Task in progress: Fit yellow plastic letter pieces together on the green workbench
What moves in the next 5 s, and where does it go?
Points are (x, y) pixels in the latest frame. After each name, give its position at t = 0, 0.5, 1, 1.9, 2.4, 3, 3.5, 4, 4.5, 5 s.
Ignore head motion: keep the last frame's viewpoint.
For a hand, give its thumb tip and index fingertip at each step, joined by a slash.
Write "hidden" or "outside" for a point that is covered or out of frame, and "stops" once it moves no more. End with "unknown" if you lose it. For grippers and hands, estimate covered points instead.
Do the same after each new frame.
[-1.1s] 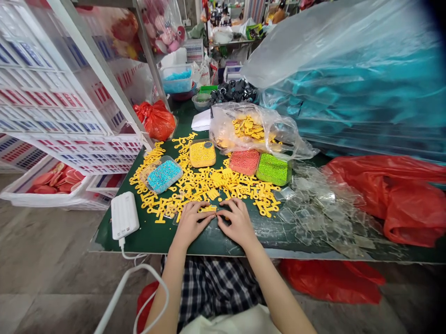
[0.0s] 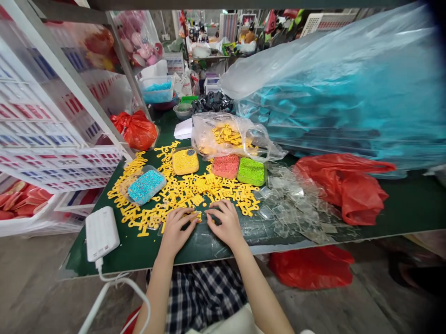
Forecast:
small clear plastic cover: hidden hidden (261, 195) (202, 219) (199, 223) (202, 216) (198, 215) (198, 214) (204, 221) (207, 223)
left hand: (196, 218)/(199, 215) (196, 218)/(198, 215) (194, 217)/(197, 216) (198, 221)/(199, 221) (194, 221)/(198, 225) (203, 225)/(200, 210) (196, 221)/(194, 207) (198, 223)/(199, 211) (206, 228)/(207, 215) (207, 231)/(207, 216)
right hand: (208, 214)/(203, 214) (260, 197)/(257, 192) (256, 194)/(260, 189) (197, 223)/(200, 216) (200, 220)/(199, 223) (203, 219)/(203, 217) (203, 221)/(203, 218) (200, 223)/(202, 205) (206, 217)/(206, 219) (214, 210)/(213, 221)

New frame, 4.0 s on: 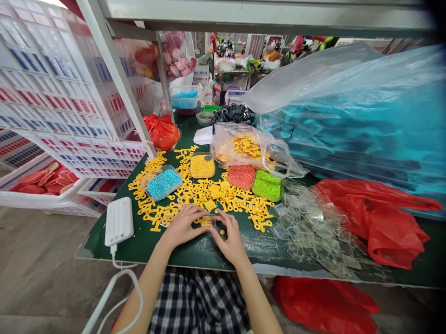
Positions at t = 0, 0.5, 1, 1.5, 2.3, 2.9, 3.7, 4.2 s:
small clear plastic cover: (211, 219) (217, 226) (219, 229) (215, 228) (207, 220) (207, 221) stops
left hand: (210, 228)/(211, 216) (218, 234)/(220, 221) (219, 238)/(220, 223) (215, 236)/(214, 222) (206, 226)/(207, 215) (200, 218)/(202, 215) (205, 231)/(204, 222) (205, 231)/(206, 221)
right hand: (212, 228)/(216, 210) (219, 223)/(218, 225) (228, 217)/(225, 228) (222, 221)/(219, 229) (212, 226)/(211, 214) (211, 225)/(210, 214) (213, 226)/(210, 217) (212, 228)/(211, 221)

